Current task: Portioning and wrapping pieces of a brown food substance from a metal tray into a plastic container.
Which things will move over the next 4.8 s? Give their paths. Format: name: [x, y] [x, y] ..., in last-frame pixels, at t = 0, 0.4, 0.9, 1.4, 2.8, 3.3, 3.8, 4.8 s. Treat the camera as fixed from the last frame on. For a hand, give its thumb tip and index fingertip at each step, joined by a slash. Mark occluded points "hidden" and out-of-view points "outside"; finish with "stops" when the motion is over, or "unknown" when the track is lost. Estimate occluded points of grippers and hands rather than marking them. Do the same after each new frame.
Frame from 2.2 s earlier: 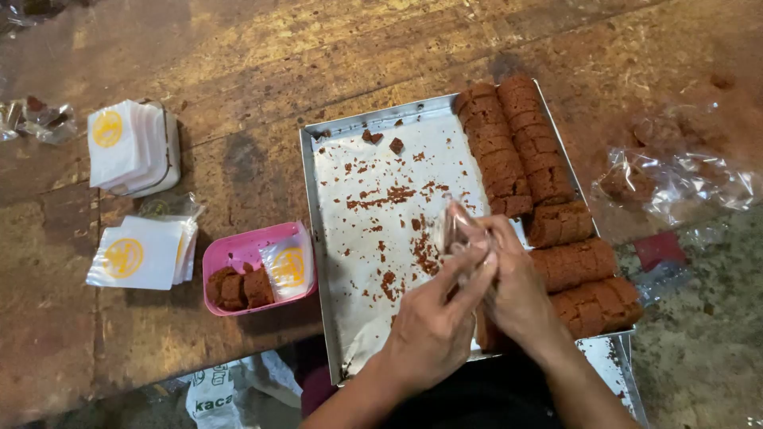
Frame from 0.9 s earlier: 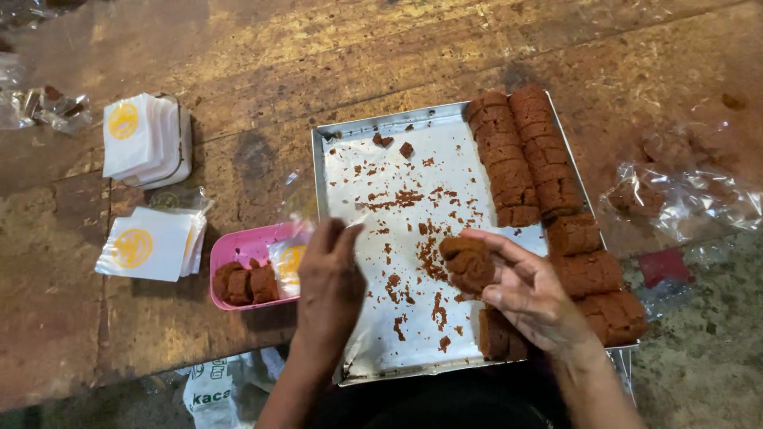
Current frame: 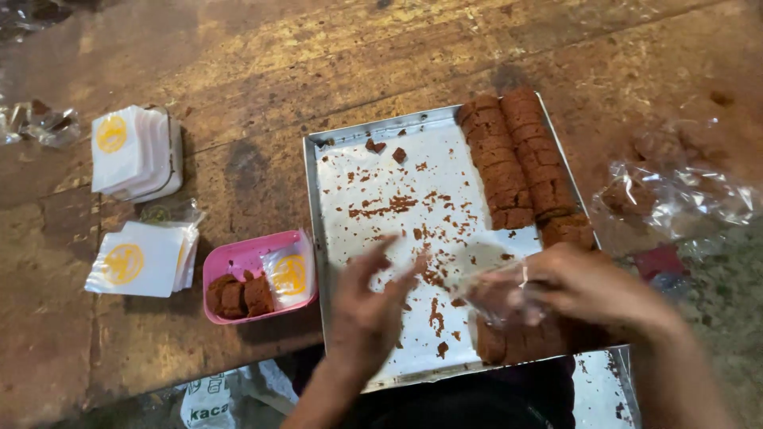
brown cake slice: [557, 234] [564, 231] [571, 212] [483, 251] [467, 239] hidden hidden hidden
clear plastic wrapper: [287, 274] [287, 274] [298, 257] [316, 252] [466, 234] hidden hidden hidden
brown cake slice: [581, 231] [582, 231] [583, 230] [464, 258] hidden [446, 247] [435, 265] [430, 239]
clear plastic wrapper: hidden hidden hidden hidden [294, 264] [294, 264] [298, 263] [409, 222]
left hand: [408, 276]/[422, 257] [292, 276]/[298, 256] [294, 275]/[289, 274] [293, 274]/[309, 249] [439, 279]/[461, 254] [302, 266]/[283, 227] [286, 269]/[297, 242] [442, 269]/[452, 237]
right hand: [513, 306]/[480, 282] [540, 236]/[602, 270] [555, 225]/[604, 207] [472, 282]/[461, 247] [475, 241]/[464, 211] [667, 18]/[652, 11] [450, 278]/[447, 255] [443, 278]/[442, 245]

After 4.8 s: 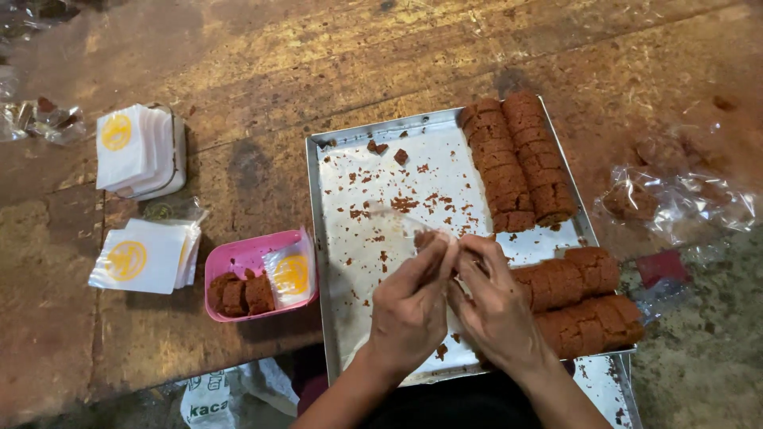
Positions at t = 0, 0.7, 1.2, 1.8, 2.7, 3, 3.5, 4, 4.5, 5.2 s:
brown cake slice: [514, 222] [513, 220] [506, 235] [481, 264] [479, 292] hidden hidden hidden hidden hidden
clear plastic wrapper: [290, 272] [290, 272] [301, 262] [393, 228] [484, 286] hidden hidden hidden hidden hidden
brown cake slice: hidden hidden hidden [514, 207] [514, 207] [514, 207] [506, 218] [479, 261] [471, 277] [473, 239]
clear plastic wrapper: hidden hidden hidden [296, 267] [296, 267] [296, 267] [300, 265] [386, 214] [424, 237] [475, 250]
left hand: [443, 274]/[454, 243] [295, 271]/[295, 232] [308, 266]/[292, 261] [394, 257]/[402, 248] [407, 259]/[419, 243] [294, 267]/[285, 227] [292, 269]/[290, 259] [388, 243]/[398, 228] [417, 261]/[432, 236] [476, 313]/[518, 304]
right hand: [445, 283]/[443, 250] [529, 228]/[525, 200] [516, 248]/[530, 201] [492, 291]/[477, 237] [489, 281]/[466, 266] [627, 120]/[625, 109] [506, 233]/[513, 210] [501, 267]/[491, 234] [482, 309]/[462, 252] [464, 266]/[469, 221]

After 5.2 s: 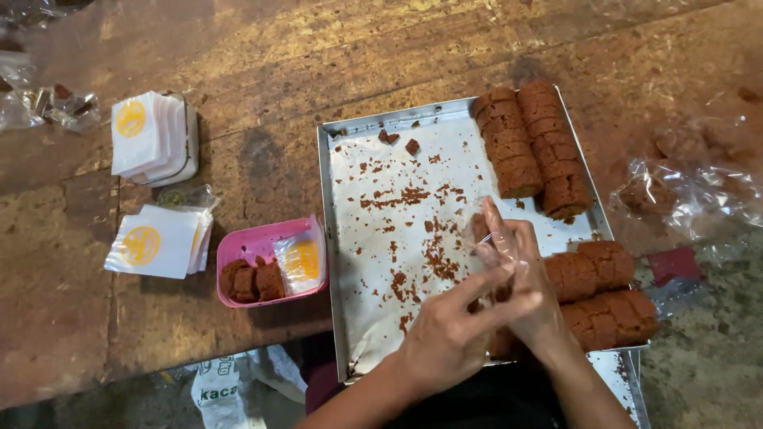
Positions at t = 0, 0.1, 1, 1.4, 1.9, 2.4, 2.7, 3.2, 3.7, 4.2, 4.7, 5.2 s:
brown cake slice: [521, 187] [521, 187] [514, 194] [509, 238] [473, 266] [486, 255] [476, 254] [478, 256] [473, 202] [477, 209] [496, 217] [557, 245]
clear plastic wrapper: [300, 260] [300, 260] [307, 254] [314, 232] [415, 240] [428, 238] [440, 233] [447, 213] [465, 191] [464, 208] [488, 219] [547, 238]
left hand: [489, 306]/[533, 298] [443, 276]/[462, 260] [297, 264]/[299, 244] [315, 247]/[325, 232] [437, 271]/[454, 229] [424, 253]/[443, 240] [455, 278]/[471, 227] [454, 247]/[473, 220] [517, 330]/[545, 317] [452, 230]/[449, 221] [503, 267]/[496, 270] [304, 244]/[301, 231]
right hand: [477, 260]/[483, 215] [497, 254]/[488, 224] [523, 212]/[520, 186] [527, 244]/[538, 212] [482, 294]/[476, 245] [491, 282]/[498, 239] [475, 281]/[484, 246] [482, 283]/[493, 242] [484, 254]/[485, 220] [464, 225]/[475, 196] [490, 230]/[487, 201] [574, 206]/[564, 216]

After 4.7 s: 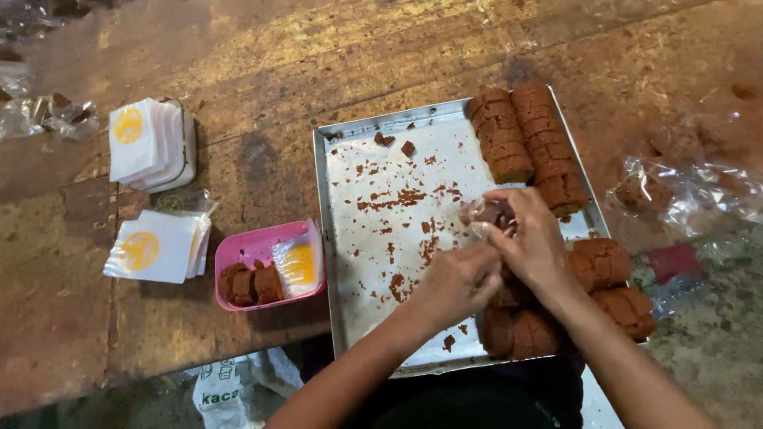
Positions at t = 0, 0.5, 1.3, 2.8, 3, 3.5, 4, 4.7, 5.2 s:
brown cake slice: [491, 214] [551, 242] hidden hidden hidden hidden hidden hidden hidden
clear plastic wrapper: [483, 217] [541, 235] hidden hidden hidden hidden hidden hidden hidden
brown cake slice: [513, 172] [513, 172] [501, 195] hidden hidden hidden hidden hidden hidden
clear plastic wrapper: [297, 263] [297, 263] [307, 252] hidden hidden hidden hidden hidden hidden
brown cake slice: hidden hidden [507, 158] [496, 172] [504, 185] [490, 234] [487, 244] [487, 240] [566, 174]
clear plastic wrapper: hidden hidden hidden [393, 230] [385, 213] [454, 209] [452, 207] [482, 234] [589, 171]
left hand: [498, 264]/[492, 267] [300, 246]/[296, 233] [301, 255]/[309, 232] [385, 241]/[378, 203] [395, 224]/[377, 224] [454, 255]/[469, 222] [444, 247]/[460, 219] [482, 275]/[509, 242] [306, 250]/[294, 234]
right hand: [485, 228]/[482, 199] [567, 202]/[557, 213] [504, 204]/[508, 182] [501, 189]/[513, 167] [502, 207]/[519, 184] [473, 259]/[497, 223] [470, 274]/[501, 218] [482, 261]/[481, 232] [608, 175]/[607, 162]

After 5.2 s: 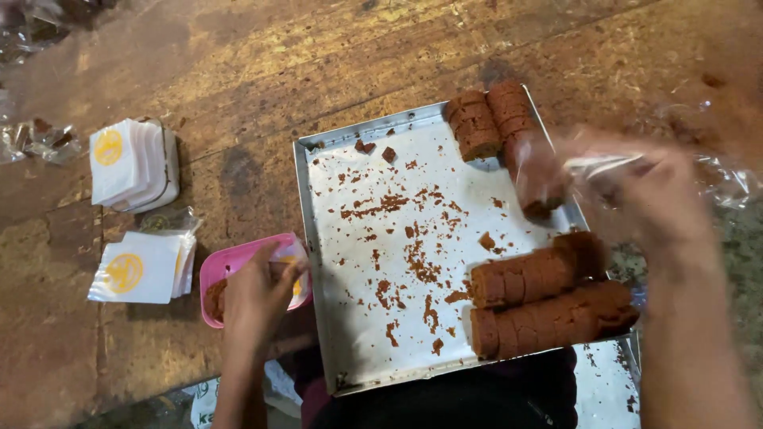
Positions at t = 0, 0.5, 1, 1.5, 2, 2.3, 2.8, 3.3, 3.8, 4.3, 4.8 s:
brown cake slice: [480, 148] [479, 157] [467, 252] [444, 245] outside hidden hidden hidden hidden hidden hidden
clear plastic wrapper: [292, 272] [294, 271] [392, 212] [412, 206] [620, 11] hidden hidden hidden hidden hidden hidden
brown cake slice: hidden hidden [479, 132] [479, 132] [479, 132] [474, 136] [460, 183] [451, 235] [457, 249] hidden hidden
clear plastic wrapper: hidden hidden [290, 268] [290, 268] [290, 268] [293, 264] [299, 261] [412, 214] [442, 244] hidden hidden
brown cake slice: hidden hidden hidden hidden hidden hidden [470, 118] [470, 118] [470, 118] [468, 123] [462, 201]
clear plastic wrapper: hidden hidden hidden hidden hidden hidden hidden [282, 269] [282, 269] [293, 255] [314, 209]
left hand: [290, 260]/[278, 245] [270, 278]/[290, 252] [387, 239]/[398, 227] [435, 266]/[448, 214] [294, 254]/[283, 221] [290, 267]/[283, 251] [311, 274]/[322, 237] [424, 270]/[437, 214] [408, 271]/[434, 251] [294, 268]/[282, 262] [341, 261]/[349, 220]
right hand: [579, 172]/[578, 159] [493, 167]/[497, 148] [483, 266]/[495, 241] [449, 271]/[453, 236] [617, 71]/[617, 52] [481, 151]/[490, 119] [483, 200]/[488, 174] [447, 265]/[472, 220] [471, 237]/[449, 214] [472, 137]/[485, 106] [485, 218]/[490, 198]

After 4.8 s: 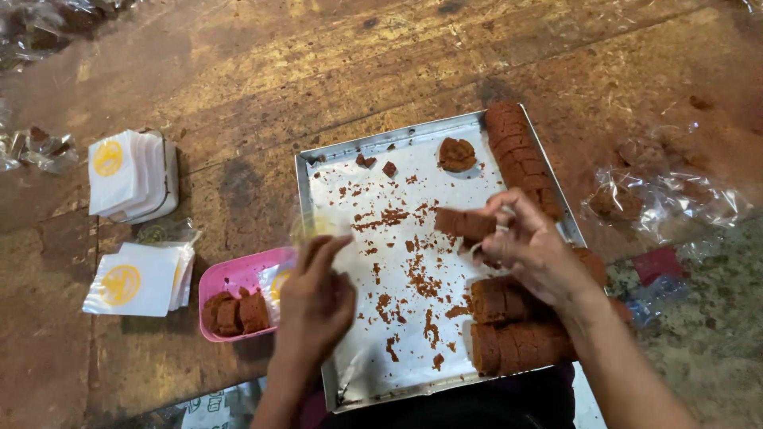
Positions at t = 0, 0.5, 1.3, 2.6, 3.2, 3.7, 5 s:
brown cake slice: [464, 223] [441, 252] [438, 247] hidden hidden hidden hidden
clear plastic wrapper: [317, 229] [397, 225] [440, 247] hidden hidden hidden hidden
brown cake slice: [457, 155] [457, 155] [457, 155] [461, 225] [444, 281] [472, 232] hidden
clear plastic wrapper: [278, 286] [278, 286] [278, 286] [287, 282] [400, 233] [469, 240] hidden
clear plastic wrapper: hidden hidden hidden hidden [280, 289] [280, 289] [414, 249]
left hand: [341, 280]/[350, 238] [422, 284]/[436, 229] [429, 309]/[458, 280] [277, 297]/[285, 261] [427, 306]/[420, 241] [473, 319]/[504, 284] [419, 260]/[424, 258]
right hand: [485, 239]/[490, 218] [445, 281]/[443, 252] [438, 255]/[437, 251] [472, 236]/[465, 220] [445, 309]/[438, 260] [472, 249]/[468, 212] [537, 233]/[538, 202]

